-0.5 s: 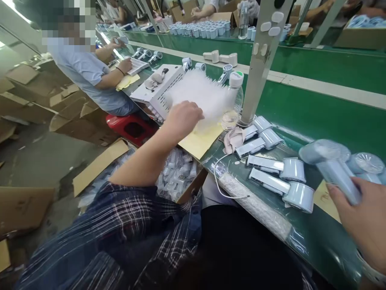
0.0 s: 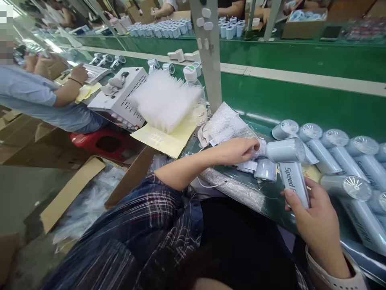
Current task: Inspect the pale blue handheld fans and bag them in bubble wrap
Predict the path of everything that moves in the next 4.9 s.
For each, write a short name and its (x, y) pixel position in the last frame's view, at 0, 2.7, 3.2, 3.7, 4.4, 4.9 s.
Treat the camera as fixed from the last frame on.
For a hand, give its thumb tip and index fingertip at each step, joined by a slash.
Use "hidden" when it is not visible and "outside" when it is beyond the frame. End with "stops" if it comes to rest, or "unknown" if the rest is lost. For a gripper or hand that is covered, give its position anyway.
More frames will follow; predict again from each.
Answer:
pale blue handheld fan: (358, 205) hidden (305, 183) (299, 174) (260, 165) hidden
bubble wrap bag: hidden (266, 136) (251, 140) (241, 139) (236, 116) hidden
left hand: (212, 158)/(216, 156) (216, 169)/(222, 162) (228, 170)/(240, 154) (220, 155)/(227, 142) (208, 157)/(230, 145) unknown

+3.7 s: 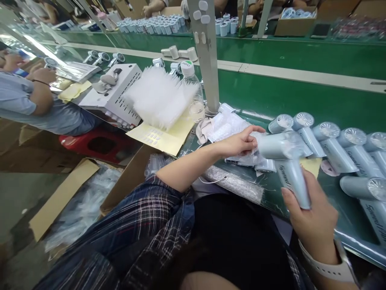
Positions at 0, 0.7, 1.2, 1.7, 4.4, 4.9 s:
pale blue handheld fan: (288, 163) (254, 156) hidden hidden hidden hidden
pale blue handheld fan: hidden hidden hidden hidden (302, 147) (247, 160)
bubble wrap bag: (235, 133) (230, 110) hidden hidden hidden hidden
bubble wrap bag: hidden hidden hidden (163, 105) (231, 125) (228, 127)
left hand: (216, 149)/(222, 137) (205, 150)/(225, 139) unknown
right hand: (240, 188)/(250, 171) (213, 178)/(222, 169) unknown

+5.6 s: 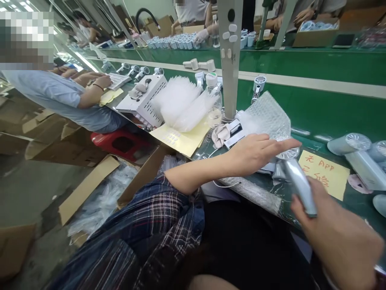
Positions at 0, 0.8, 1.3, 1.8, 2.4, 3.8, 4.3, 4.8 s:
pale blue handheld fan: (296, 175) outside hidden hidden hidden hidden hidden hidden
pale blue handheld fan: hidden hidden outside (379, 159) (276, 163) (267, 170) (276, 184) hidden
bubble wrap bag: (267, 122) (371, 123) hidden hidden hidden hidden hidden hidden
bubble wrap bag: hidden hidden hidden (189, 113) (246, 141) (228, 167) (228, 144) (289, 131)
left hand: (226, 150)/(255, 147) (274, 180)/(307, 181) (197, 129)/(199, 125) (146, 111)/(135, 114) (222, 162)/(228, 159) (207, 155)/(207, 135) (219, 158)/(245, 150) (256, 178)/(319, 171)

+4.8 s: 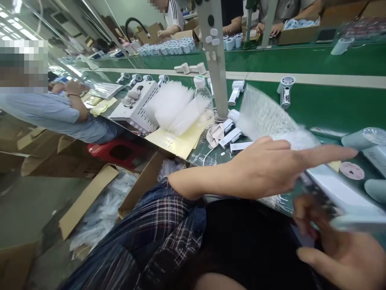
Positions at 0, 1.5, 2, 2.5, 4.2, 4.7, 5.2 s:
pale blue handheld fan: (377, 191) (377, 191) (328, 176) (304, 169) hidden hidden hidden
pale blue handheld fan: hidden (368, 148) (368, 148) (368, 148) (368, 148) outside (277, 153)
bubble wrap bag: hidden (170, 114) (216, 109) (243, 128) hidden hidden hidden
bubble wrap bag: hidden hidden hidden hidden (235, 144) (248, 132) (244, 123)
left hand: (243, 169)/(297, 157) (140, 127)/(141, 127) (197, 136)/(193, 139) (209, 163)/(219, 161) (187, 160)/(190, 161) (209, 151)/(215, 148) (221, 158)/(227, 146)

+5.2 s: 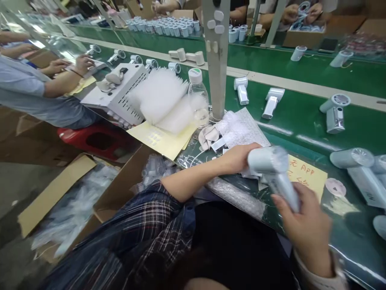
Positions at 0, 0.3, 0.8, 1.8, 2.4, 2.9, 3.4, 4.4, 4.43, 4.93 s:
pale blue handheld fan: (276, 173) (257, 169) (258, 184) outside hidden hidden hidden hidden hidden hidden
bubble wrap bag: (244, 134) (239, 129) (235, 130) (303, 179) hidden hidden hidden hidden hidden hidden
stack of bubble wrap bags: (164, 100) (164, 100) (164, 100) (164, 100) (164, 100) (127, 62) (144, 69) (144, 69) (143, 68) (139, 68)
left hand: (215, 167)/(223, 155) (207, 146)/(214, 134) (212, 158)/(237, 151) (292, 231)/(361, 216) (148, 143)/(149, 125) (126, 106)/(119, 91) (124, 86)/(116, 84) (121, 92)/(114, 82) (120, 91)/(113, 82) (111, 86)/(108, 78)
right hand: (236, 196)/(247, 188) (219, 189)/(231, 183) (217, 190)/(230, 182) (237, 254)/(240, 229) unknown

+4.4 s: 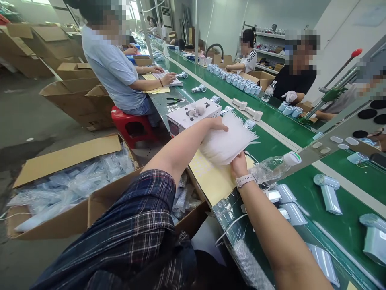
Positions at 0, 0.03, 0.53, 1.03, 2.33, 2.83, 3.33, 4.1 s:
pale blue handheld fan: hidden hidden hidden hidden (309, 257) (317, 255) (317, 255) hidden
pale blue handheld fan: (321, 263) (321, 263) hidden hidden outside (326, 280) stops
pale blue handheld fan: (374, 234) (374, 234) hidden hidden hidden outside outside hidden
pale blue handheld fan: (329, 192) (329, 192) (329, 192) (329, 192) (329, 192) (329, 192) outside hidden
stack of bubble wrap bags: (228, 139) (228, 138) (239, 146) (246, 171) stops
bubble wrap bag: hidden hidden hidden hidden hidden hidden (231, 168) (280, 228)
left hand: (185, 134)/(179, 122) (185, 133)/(179, 121) (187, 132)/(182, 121) (190, 128)/(187, 117) (263, 271)/(275, 244) (215, 192)/(216, 186) (175, 166)/(174, 164) (264, 249)/(262, 239)
right hand: (189, 148)/(188, 147) (188, 147)/(189, 146) (197, 163)/(201, 151) (187, 188)/(193, 169) unknown

